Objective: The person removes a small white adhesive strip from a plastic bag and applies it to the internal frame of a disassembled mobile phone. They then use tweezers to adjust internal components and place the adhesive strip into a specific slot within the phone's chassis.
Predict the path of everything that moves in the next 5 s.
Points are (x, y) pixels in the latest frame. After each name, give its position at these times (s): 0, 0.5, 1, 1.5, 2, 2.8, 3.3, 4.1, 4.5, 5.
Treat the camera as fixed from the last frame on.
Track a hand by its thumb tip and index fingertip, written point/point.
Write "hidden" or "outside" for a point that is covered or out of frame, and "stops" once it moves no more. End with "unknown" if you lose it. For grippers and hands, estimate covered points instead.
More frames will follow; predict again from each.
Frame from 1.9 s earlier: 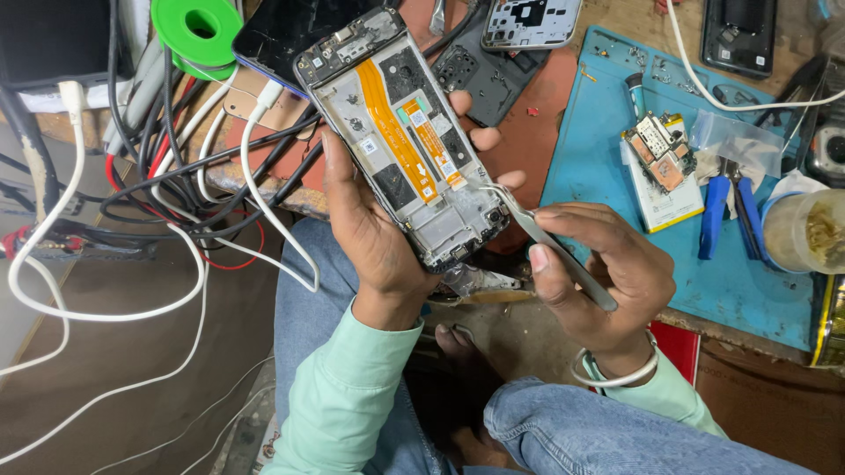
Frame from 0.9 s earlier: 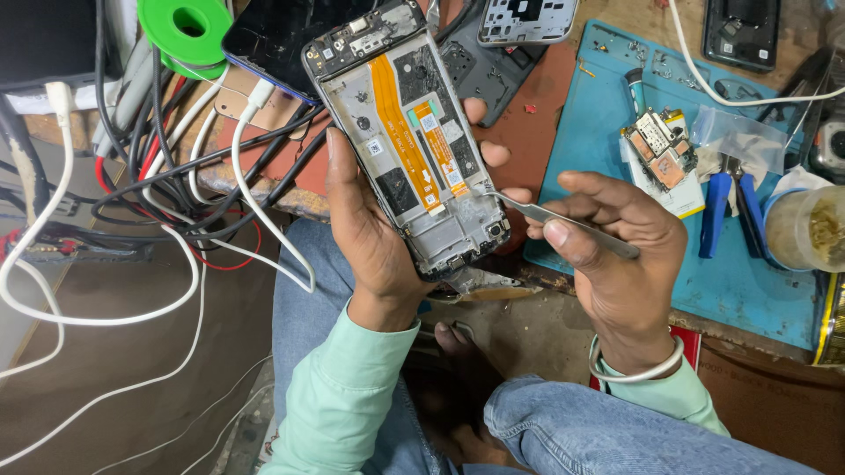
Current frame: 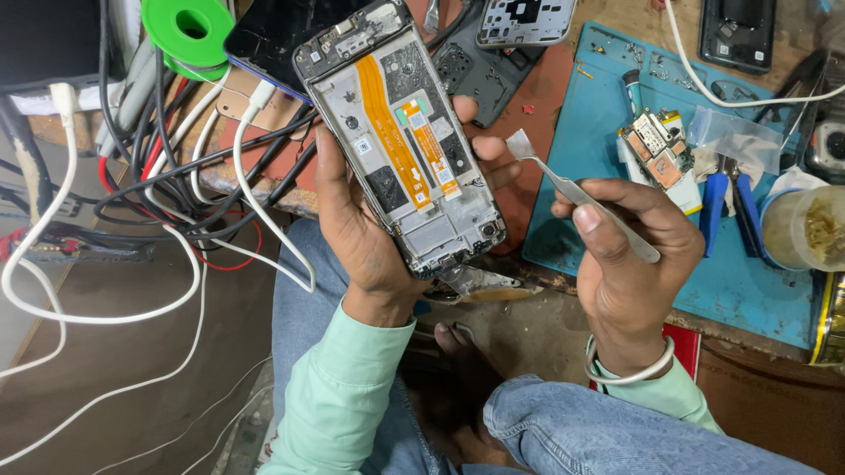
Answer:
opened phone chassis with orange flex cables: (399, 137) (376, 139) (404, 146) (408, 145) (417, 151) (434, 151) (442, 159) (442, 152) stops
curved metal tweezers: (594, 208) (577, 266) (579, 274) (563, 264) (556, 253) (562, 251) (563, 254) (579, 251) (579, 248) (608, 254)
small translucent tape square: (520, 144) (498, 222) (500, 226) hidden hidden hidden hidden hidden hidden hidden
left hand: (314, 137)/(431, 98) (291, 147)/(381, 85) (321, 123)/(429, 102) (330, 136)/(433, 100) (336, 131)/(435, 96) (353, 133)/(455, 108) (361, 135)/(464, 111) (363, 135)/(470, 111) (368, 136)/(475, 114) (368, 140)/(479, 120)
right hand: (589, 213)/(590, 194) (554, 257)/(563, 233) (559, 267)/(566, 246) (547, 263)/(568, 248) (535, 269)/(556, 247) (549, 257)/(566, 239) (544, 254)/(564, 240) (561, 250)/(577, 232) (552, 250)/(575, 232) (589, 256)/(602, 231)

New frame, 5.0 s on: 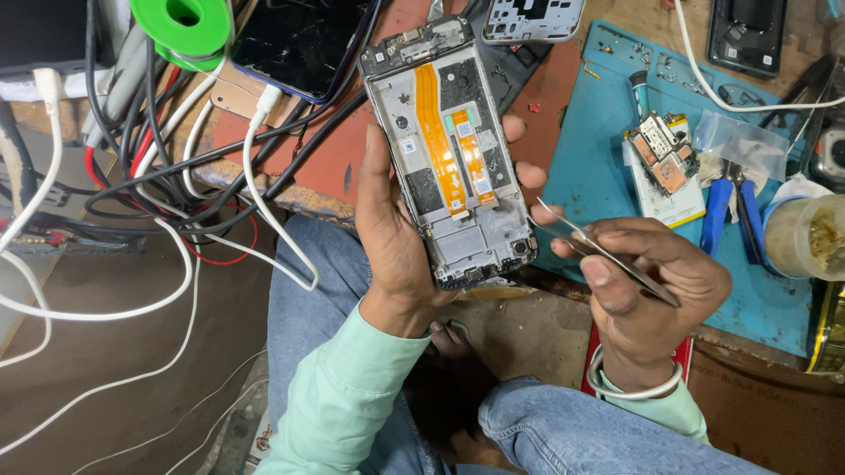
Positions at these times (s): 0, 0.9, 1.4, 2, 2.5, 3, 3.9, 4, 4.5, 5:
opened phone chassis with orange flex cables: (448, 152) (448, 151) (420, 145) (418, 145) (437, 148) (442, 148) (444, 152) (427, 149) (287, 164) (239, 176)
curved metal tweezers: (610, 259) (593, 258) (605, 230) (590, 244) (611, 277) (589, 264) (596, 265) (629, 261) (740, 249) (579, 213)
left hand: (368, 137)/(483, 119) (369, 135)/(480, 106) (334, 141)/(450, 109) (337, 153)/(431, 95) (351, 153)/(468, 100) (353, 158)/(470, 110) (351, 161)/(468, 118) (336, 167)/(442, 115) (188, 221)/(260, 112) (144, 250)/(213, 126)
right hand: (590, 260)/(604, 235) (574, 249)/(589, 238) (586, 229)/(609, 215) (559, 244)/(577, 232) (583, 269)/(607, 237) (560, 248)/(590, 232) (567, 251)/(588, 241) (614, 259)/(635, 244) (781, 272)/(743, 232) (567, 218)/(567, 192)

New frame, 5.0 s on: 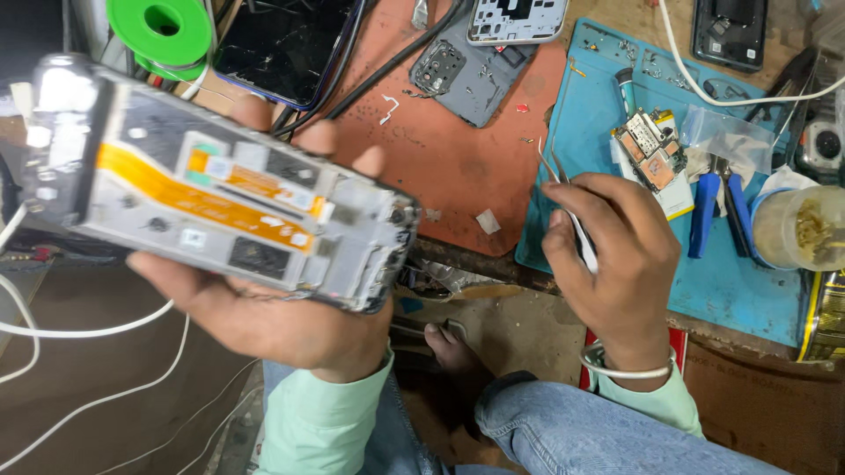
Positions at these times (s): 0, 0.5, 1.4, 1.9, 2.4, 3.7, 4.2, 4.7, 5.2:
opened phone chassis with orange flex cables: (224, 187) (401, 213) (420, 199) (424, 191) stops
curved metal tweezers: (570, 211) (564, 171) stops
thin bent white strip: (391, 108) (391, 108) (391, 108) (391, 108) hidden (531, 220) (542, 211) (577, 233) (554, 255)
left hand: (131, 264)/(198, 136) (482, 256)/(341, 139) (394, 260)/(307, 149) (357, 129)/(347, 119) (360, 123)/(359, 146) (481, 251)/(490, 245) (516, 234)/(508, 220) (547, 246)/(556, 230) (537, 272)/(543, 244)
right hand: (558, 216)/(558, 191) (561, 208)/(582, 169) (495, 254)/(497, 230) (493, 255)/(517, 215) (498, 255)/(528, 217) (541, 253)/(596, 203) (559, 254)/(589, 208) (574, 243)/(568, 233) (574, 259)/(564, 254)

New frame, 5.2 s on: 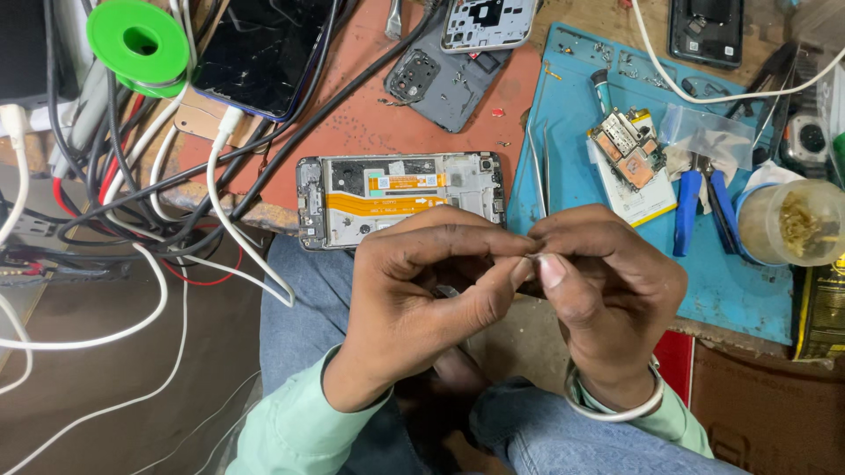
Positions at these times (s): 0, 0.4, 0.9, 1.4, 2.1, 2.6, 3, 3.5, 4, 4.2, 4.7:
thin bent white strip: (533, 256) (537, 252) (542, 248) (543, 251) (540, 248) (530, 250) (524, 259) (530, 258) (548, 256) (547, 256) (546, 241)
left hand: (516, 273)/(521, 246) (517, 257)/(520, 228) (517, 253)/(535, 232) (517, 251)/(538, 233) (519, 256)/(533, 233) (508, 261)/(516, 240) (503, 269)/(510, 255) (510, 266)/(512, 249) (530, 272)/(531, 247) (522, 264)/(522, 245) (523, 259)/(512, 234)
right hand: (555, 260)/(547, 255) (554, 247)/(551, 240) (562, 249)/(554, 249) (565, 250)/(556, 249) (560, 250)/(554, 245) (541, 256)/(554, 241) (526, 267)/(545, 254) (535, 263)/(550, 248) (565, 256)/(559, 249) (570, 260)/(555, 248) (564, 247)/(563, 236)

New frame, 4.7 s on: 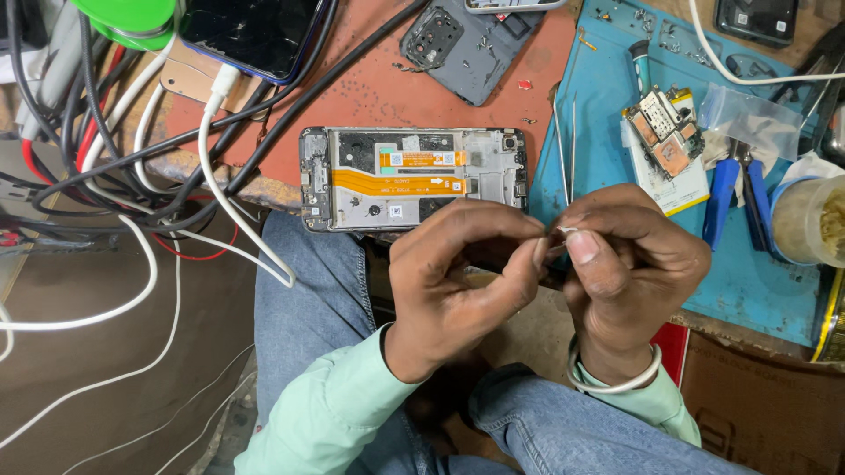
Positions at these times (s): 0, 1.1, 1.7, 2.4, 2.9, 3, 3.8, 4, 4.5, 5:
thin bent white strip: (566, 231) (559, 239) (557, 239) (547, 245) (549, 252) (547, 253) hidden hidden hidden hidden
left hand: (541, 249)/(532, 222) (547, 249)/(540, 225) (544, 249)/(539, 222) (533, 247)/(522, 227) (532, 260)/(528, 244) (531, 261)/(527, 246) (530, 266)/(526, 250) (533, 268)/(527, 256) (535, 266)/(529, 250) (525, 266)/(520, 250)
right hand: (583, 238)/(582, 226) (574, 242)/(577, 221) (577, 243)/(577, 224) (554, 251)/(567, 231) (554, 267)/(573, 243) (554, 266)/(573, 242) (557, 261)/(577, 237) (560, 263)/(580, 241) (565, 263)/(582, 244) (545, 265)/(573, 251)

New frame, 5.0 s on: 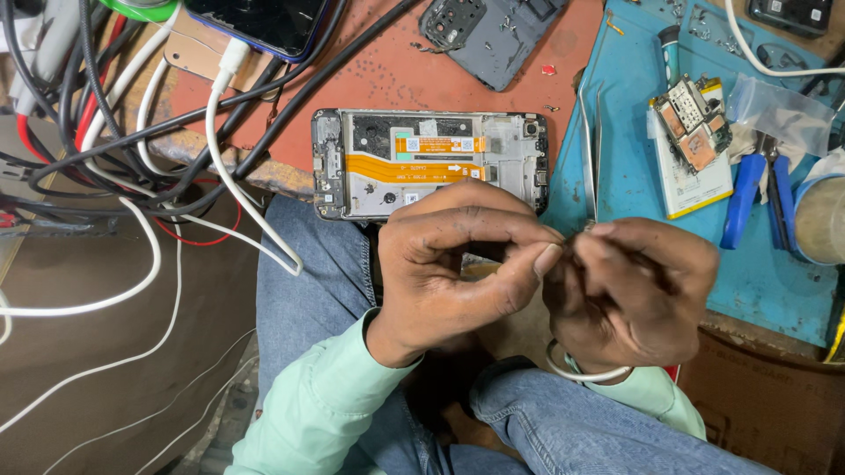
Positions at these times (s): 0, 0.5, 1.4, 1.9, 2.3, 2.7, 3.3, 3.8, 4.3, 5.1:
thin bent white strip: hidden hidden (553, 262) hidden hidden hidden (554, 245) (551, 245) (562, 251) (565, 258)
left hand: (541, 261)/(537, 244) (544, 262)/(549, 233) (542, 280)/(534, 251) (535, 268)/(533, 250) (537, 258)/(539, 231) (532, 250)/(531, 236) (534, 258)/(533, 244) (535, 249)/(531, 238) (537, 270)/(541, 252) (532, 276)/(539, 258)
right hand: (559, 259)/(590, 246) (574, 259)/(599, 234) (537, 264)/(575, 252) (555, 277)/(579, 225) (562, 263)/(586, 234) (552, 250)/(573, 232) (558, 253)/(574, 234) (551, 247)/(571, 233) (564, 261)/(584, 248) (564, 261)/(588, 254)

